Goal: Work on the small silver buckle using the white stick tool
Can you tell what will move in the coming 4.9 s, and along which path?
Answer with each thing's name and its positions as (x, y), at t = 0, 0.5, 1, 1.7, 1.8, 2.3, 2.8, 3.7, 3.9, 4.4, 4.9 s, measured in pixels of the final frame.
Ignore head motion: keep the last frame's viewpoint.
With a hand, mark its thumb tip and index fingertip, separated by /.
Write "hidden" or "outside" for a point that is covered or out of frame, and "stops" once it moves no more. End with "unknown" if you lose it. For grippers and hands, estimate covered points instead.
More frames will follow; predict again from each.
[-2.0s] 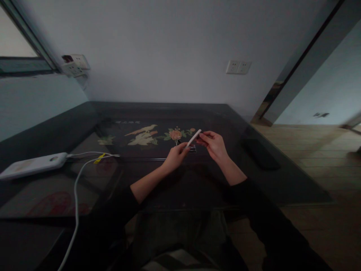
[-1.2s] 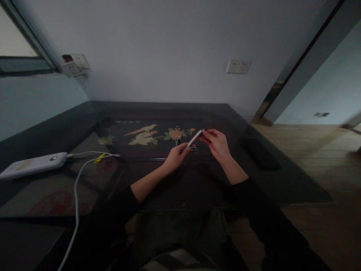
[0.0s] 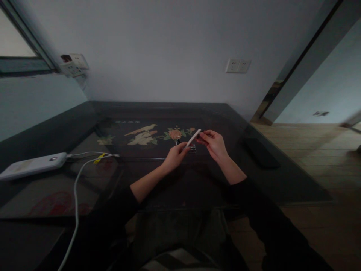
white stick tool: (191, 140) (191, 140) (192, 141) (191, 141) (191, 141) (191, 141) (191, 141) (182, 137) (177, 134) (168, 145) (169, 150)
left hand: (189, 148)/(193, 146) (189, 148)/(193, 146) (190, 149)/(193, 147) (189, 149)/(192, 147) (190, 149)/(192, 147) (190, 149)/(192, 146) (190, 149)/(193, 147) (182, 140)/(184, 144) (178, 137)/(180, 142) (172, 141)/(171, 144) (172, 147)/(169, 148)
right hand: (199, 134)/(202, 134) (197, 136)/(200, 135) (202, 131)/(205, 132) (201, 132)/(203, 133) (200, 132)/(203, 133) (198, 134)/(201, 135) (201, 133)/(203, 133) (197, 136)/(198, 134) (197, 137)/(197, 134) stops

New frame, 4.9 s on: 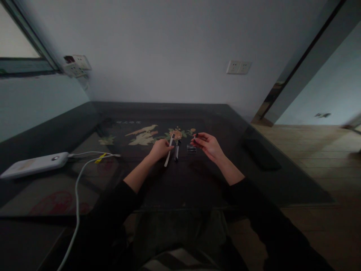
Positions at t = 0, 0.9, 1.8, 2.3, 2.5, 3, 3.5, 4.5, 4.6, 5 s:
small dark razor cartridge: (196, 136) (193, 139) (185, 144) (187, 144) (188, 144) (192, 143) (192, 145) (191, 146) (191, 146) (194, 145)
left hand: (172, 147)/(170, 148) (171, 143)/(168, 142) (184, 145)/(183, 149) (184, 143)/(184, 147) (184, 143)/(185, 146) (187, 148)/(188, 142) (189, 153)/(189, 145) (188, 152)/(189, 146) (188, 151)/(189, 146) (189, 148)/(190, 147)
right hand: (195, 139)/(195, 137) (191, 143)/(192, 139) (186, 149)/(184, 145) (189, 145)/(190, 146) (189, 144)/(191, 146) (194, 143)/(195, 145) (193, 144)/(193, 146) (192, 146)/(193, 147) (192, 146)/(192, 147) (192, 150)/(191, 145)

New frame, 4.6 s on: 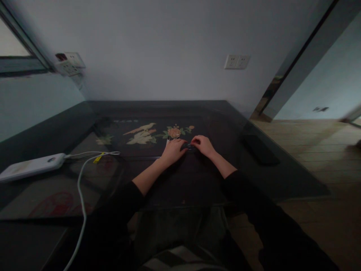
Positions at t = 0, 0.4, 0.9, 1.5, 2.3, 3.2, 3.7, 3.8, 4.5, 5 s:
small dark razor cartridge: (190, 144) (193, 142) (194, 144) (194, 144) (194, 145) (185, 144) (185, 141) (186, 139) (182, 137) (165, 137)
left hand: (187, 149)/(188, 144) (188, 145)/(189, 145) (188, 147)/(188, 147) (188, 147)/(187, 147) (188, 147)/(188, 146) (184, 148)/(183, 148) (181, 140)/(185, 141) (181, 139)/(186, 141) (179, 136)/(184, 139) (170, 138)/(167, 134)
right hand: (191, 144)/(191, 144) (191, 147)/(190, 142) (189, 152)/(188, 145) (189, 151)/(188, 145) (188, 152)/(188, 144) (184, 148)/(182, 145) (185, 141)/(186, 140) (187, 138)/(188, 138) (188, 136)/(187, 136) (177, 145)/(180, 147)

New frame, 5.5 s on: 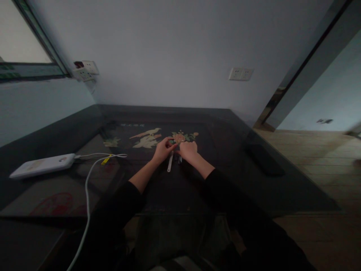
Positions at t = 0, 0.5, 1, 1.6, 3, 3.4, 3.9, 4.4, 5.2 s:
silver razor handle: (180, 154) (192, 147) (202, 150) (201, 156) stops
small dark razor cartridge: (171, 142) (173, 142) (186, 150) (189, 153) stops
left hand: (177, 145)/(174, 141) (178, 146)/(176, 141) (188, 157)/(188, 146) (190, 161)/(191, 147) (190, 162)/(192, 149) (190, 163)/(192, 150) (191, 164)/(191, 151) (190, 164)/(191, 151) (189, 162)/(192, 147)
right hand: (176, 150)/(180, 148) (187, 145)/(191, 150) (200, 151)/(194, 152) (199, 156)/(197, 157) stops

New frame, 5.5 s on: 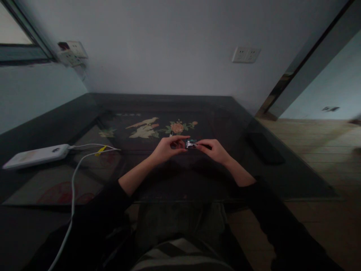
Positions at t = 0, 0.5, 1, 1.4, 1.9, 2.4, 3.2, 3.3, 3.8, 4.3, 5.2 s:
silver razor handle: (198, 145) (198, 145) (198, 145) (198, 145) (198, 145) (198, 145) (198, 145) (198, 145) (199, 143) (199, 142) (205, 143)
small dark razor cartridge: (187, 144) (187, 144) (187, 143) (187, 143) (187, 142) (187, 143) (187, 143) (187, 143) (187, 141) (187, 141) (199, 129)
left hand: (187, 151)/(189, 137) (186, 151)/(189, 137) (186, 150)/(190, 136) (187, 150)/(189, 137) (186, 149)/(189, 137) (187, 150)/(189, 137) (188, 151)/(189, 138) (188, 150)/(189, 138) (188, 149)/(188, 136) (187, 147)/(185, 140) (183, 142)/(184, 140)
right hand: (195, 146)/(192, 147) (196, 146)/(193, 147) (196, 146)/(192, 147) (196, 146)/(193, 147) (196, 146)/(194, 148) (196, 146)/(193, 148) (196, 145)/(193, 148) (196, 146)/(194, 148) (195, 146)/(196, 143) (196, 143)/(195, 142) (202, 137)/(202, 137)

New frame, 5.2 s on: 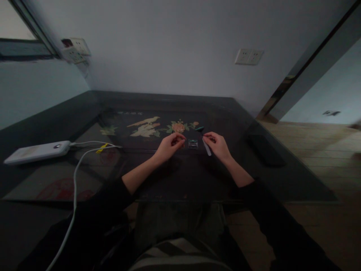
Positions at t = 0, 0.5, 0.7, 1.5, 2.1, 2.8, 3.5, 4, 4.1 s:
small dark razor cartridge: (200, 129) (205, 137) stops
small clear plastic cover: (193, 143) (193, 143) (193, 143) (193, 143) (193, 143) (193, 143) (187, 148) stops
left hand: (184, 142)/(185, 140) (187, 147)/(188, 146) (187, 147)/(188, 147) (188, 149)/(189, 150) (188, 150)/(190, 151) (185, 144)/(188, 143) (182, 147)/(185, 145) stops
right hand: (202, 137)/(202, 138) (209, 141)/(210, 142) (207, 140)/(208, 141) (205, 141)/(208, 141) (206, 141)/(210, 141) (192, 148)/(192, 139) (190, 145)/(189, 145) stops

